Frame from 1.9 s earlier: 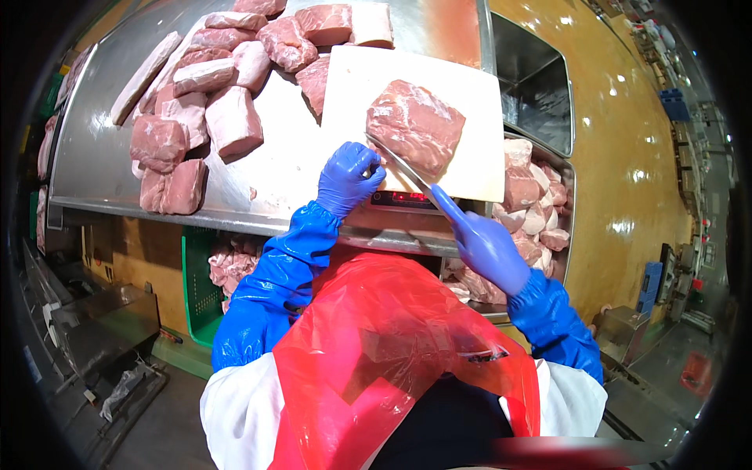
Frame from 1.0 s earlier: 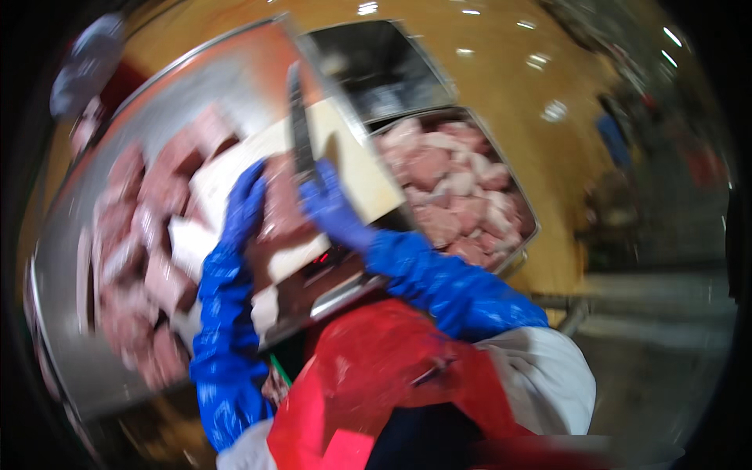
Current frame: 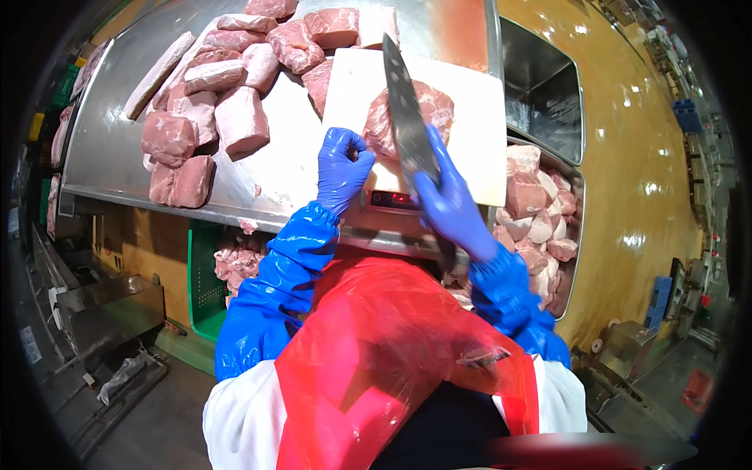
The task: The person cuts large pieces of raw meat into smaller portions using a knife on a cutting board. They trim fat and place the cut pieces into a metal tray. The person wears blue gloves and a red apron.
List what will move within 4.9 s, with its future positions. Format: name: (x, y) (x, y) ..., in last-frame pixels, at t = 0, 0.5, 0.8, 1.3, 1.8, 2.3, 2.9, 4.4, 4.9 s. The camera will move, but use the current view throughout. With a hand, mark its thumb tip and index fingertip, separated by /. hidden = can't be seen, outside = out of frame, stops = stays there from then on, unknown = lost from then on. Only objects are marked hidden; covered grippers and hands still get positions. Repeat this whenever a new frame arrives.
large knife with black handle: (417, 153) (386, 148) (436, 91) (464, 131) (420, 190) (421, 162) (401, 158) (504, 121) (393, 142)
small fatty pork trimming: hidden (381, 159) (243, 242) hidden hidden hidden hidden hidden hidden
left hand: (369, 153)/(363, 150) (367, 177)/(359, 174) (245, 252)/(240, 241) (385, 115)/(385, 97) (379, 148)/(378, 143) (375, 139)/(365, 122) (374, 128)/(369, 119) (291, 180)/(287, 162) (338, 162)/(337, 154)
right hand: (424, 179)/(433, 135) (419, 204)/(401, 156) (449, 124)/(449, 88) (452, 144)/(473, 120) (437, 228)/(436, 181) (423, 190)/(441, 145) (411, 222)/(412, 165) (493, 123)/(510, 111) (416, 181)/(417, 141)

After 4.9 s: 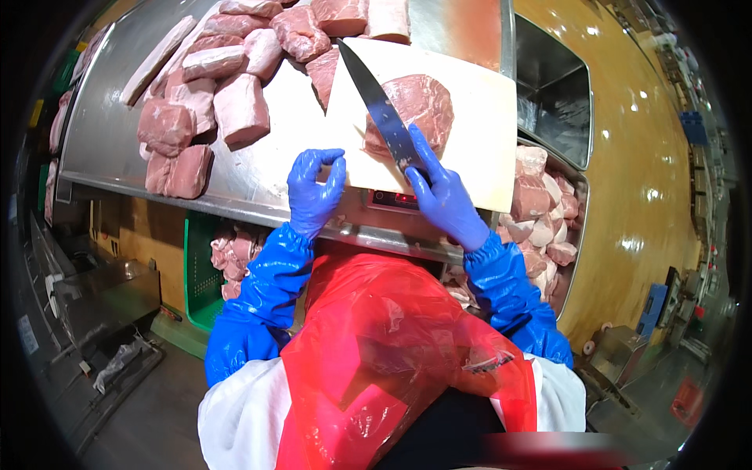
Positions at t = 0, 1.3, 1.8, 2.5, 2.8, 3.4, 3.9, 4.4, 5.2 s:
large knife with black handle: (397, 139) (378, 139) (445, 173) (569, 235) (516, 171) (461, 110) (467, 125) (508, 181) (528, 167)
marbled pork chunk: (412, 116) (412, 116) (372, 115) hidden hidden hidden hidden hidden hidden
lean pink pork block: (322, 75) (322, 75) (322, 75) (321, 67) (267, 111) (409, 107) (418, 126) (418, 118) (418, 118)
left hand: (339, 158)/(337, 150) (362, 192)/(355, 189) (394, 113)/(389, 98) (369, 62)/(362, 50) (339, 92)/(338, 80) (393, 102)/(391, 77) (401, 134)/(376, 96) (166, 109)/(153, 109) (189, 79)/(193, 54)
right hand: (420, 181)/(422, 139) (423, 189)/(394, 143) (443, 182)/(437, 181) (573, 229)/(573, 224) (510, 172)/(504, 170) (454, 117)/(452, 113) (458, 136)/(461, 131) (519, 166)/(515, 162) (520, 158)/(510, 152)

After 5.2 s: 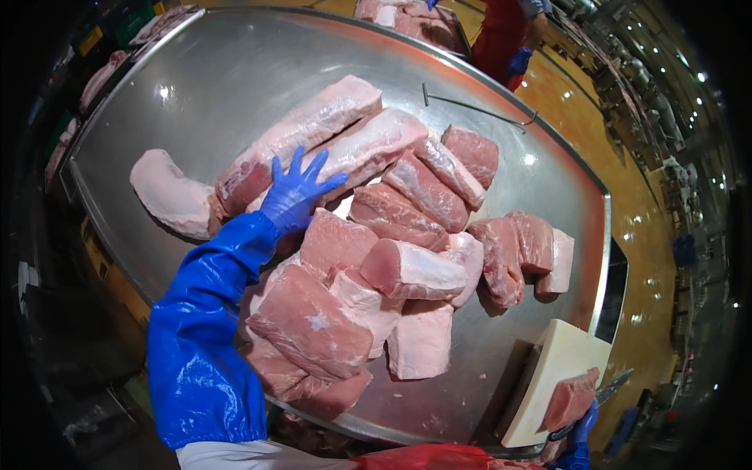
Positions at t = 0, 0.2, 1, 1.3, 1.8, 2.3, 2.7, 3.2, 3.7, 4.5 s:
large knife with black handle: (593, 403) (592, 401) (597, 399) (586, 406) (582, 392) (567, 411) (561, 418) (578, 442) (544, 416) (574, 413)
long pork loin: (298, 139) (294, 125) (309, 88) (316, 86) stops
long pork loin: (350, 155) (352, 133) (341, 115) (349, 110) (358, 122) stops
small pink pork scrap: hidden hidden hidden hidden hidden hidden hidden (536, 417) (535, 442) hidden
left hand: (321, 208)/(343, 176) (327, 168)/(344, 136) (293, 157)/(262, 114) (320, 179)/(304, 148) (438, 414)/(444, 393) (514, 427)/(515, 420) (535, 411)/(537, 408) (534, 418)/(539, 417) (525, 449)/(524, 452) (538, 407)/(540, 392)
right hand: (591, 397)/(584, 389) (589, 396)/(582, 388) (593, 403)/(582, 395) (592, 403)/(583, 397) (593, 384)/(587, 382) (558, 433)/(554, 423) (554, 433)/(574, 411) (568, 464)/(586, 448) (538, 441)/(552, 420) (566, 429)/(582, 406)

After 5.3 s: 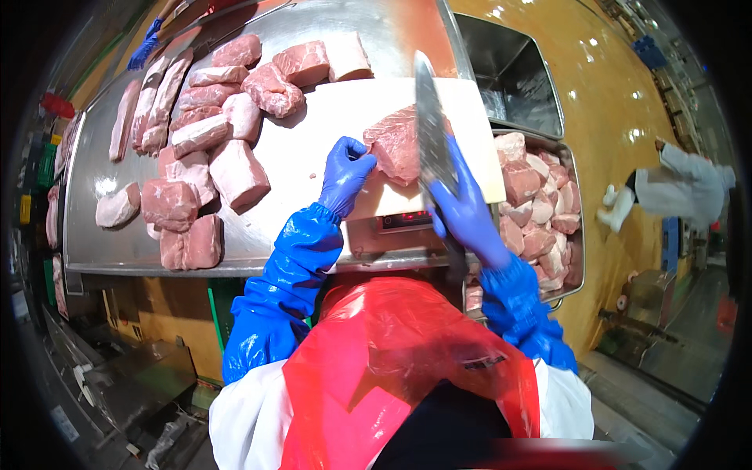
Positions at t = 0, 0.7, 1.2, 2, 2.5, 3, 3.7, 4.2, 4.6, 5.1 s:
large knife with black handle: (437, 164) (391, 132) (391, 171) (415, 142) (453, 214) (460, 145) (448, 227) (460, 126) (432, 219) (416, 209)
lean pink pork block: (402, 143) (429, 139) (413, 130) (420, 141) (423, 144) (417, 147) (415, 153) (405, 138) (407, 142) (412, 144)
thin pork trimming: hidden (374, 143) (370, 137) (368, 173) (262, 282) hidden hidden hidden hidden hidden
long pork trimming strip: hidden hidden hidden hidden hidden hidden (383, 186) (380, 191) (373, 181) (353, 165)
left hand: (372, 162)/(366, 157) (370, 149)/(372, 129) (356, 177)/(354, 170) (362, 189)/(359, 178) (263, 294)/(254, 284) (386, 128)/(377, 127) (371, 192)/(367, 189) (389, 195)/(384, 186) (365, 176)/(359, 175) (327, 150)/(328, 150)
right hand: (436, 185)/(445, 143) (380, 148)/(405, 113) (398, 229)/(400, 180) (433, 179)/(431, 137) (493, 252)/(486, 213) (447, 159)/(466, 143) (491, 271)/(470, 232) (447, 143)/(470, 112) (467, 273)/(447, 230) (449, 257)/(429, 218)

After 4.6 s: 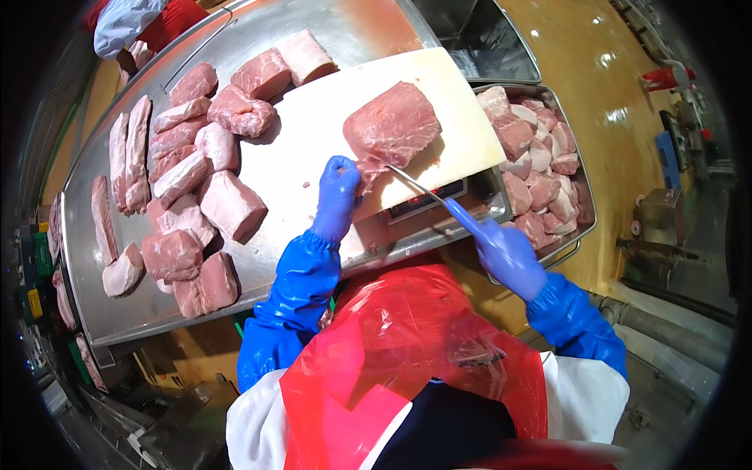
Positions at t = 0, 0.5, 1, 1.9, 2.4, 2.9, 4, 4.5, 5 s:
large knife with black handle: (437, 197) (420, 191) (443, 82) (476, 153) (448, 191) (497, 161) (409, 148) (466, 191) (373, 144)
long pork trimming strip: (368, 174) (343, 163) (386, 174) (339, 143) (313, 139) hidden hidden hidden hidden
left hand: (358, 170)/(352, 171) (312, 154)/(313, 154) (387, 198)/(387, 178) (330, 155)/(326, 135) (284, 158)/(280, 152) (310, 261)/(304, 261) (354, 181)/(341, 173) (351, 167)/(344, 165) (363, 169)/(355, 165)
right hand: (485, 242)/(456, 205) (464, 231)/(435, 197) (442, 94)/(454, 62) (508, 194)/(487, 145) (498, 234)/(463, 191) (495, 181)/(497, 141) (429, 158)/(422, 119) (510, 215)/(486, 187) (417, 182)/(399, 142)

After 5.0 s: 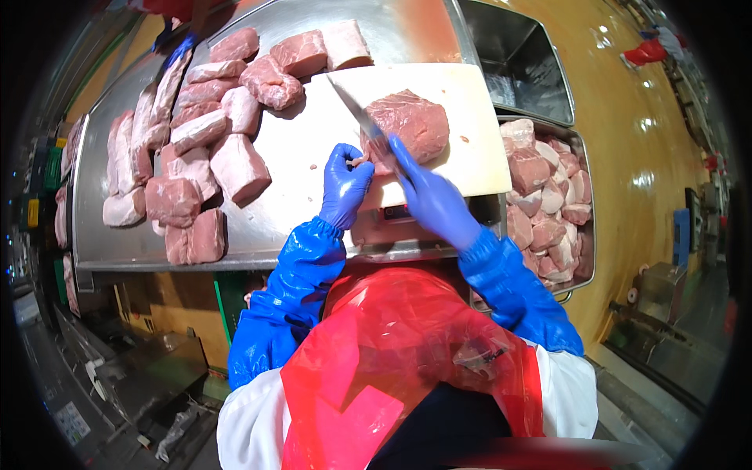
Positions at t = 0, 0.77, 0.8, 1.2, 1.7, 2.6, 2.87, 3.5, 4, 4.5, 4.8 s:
large knife with black handle: (381, 143) (440, 206) (446, 211) (478, 93) (422, 173) (380, 151) (428, 189) (466, 180) (588, 192) (388, 117) (435, 130)
fat-capped pork block: (240, 168) (240, 168) (240, 168) (240, 168) (240, 168) (240, 168) (240, 168) (240, 168) (243, 165) (347, 146) (394, 130)
flat pink pork trimming: (362, 157) (333, 129) (316, 127) hidden hidden hidden hidden hidden hidden hidden hidden
left hand: (368, 165)/(360, 160) (309, 124)/(306, 119) (294, 126)/(291, 122) (272, 264)/(260, 249) (339, 158)/(343, 150) (390, 185)/(385, 176) (385, 200)/(380, 196) (401, 114)/(391, 115) (266, 156)/(228, 149) (293, 143)/(309, 128) (372, 113)/(367, 94)
right hand: (415, 190)/(405, 147) (486, 262)/(455, 216) (495, 263)/(464, 219) (471, 98)/(480, 74) (437, 189)/(441, 147) (431, 191)/(408, 155) (471, 222)/(435, 186) (467, 183)/(456, 177) (584, 179)/(577, 175) (391, 131)/(384, 123) (433, 151)/(430, 148)

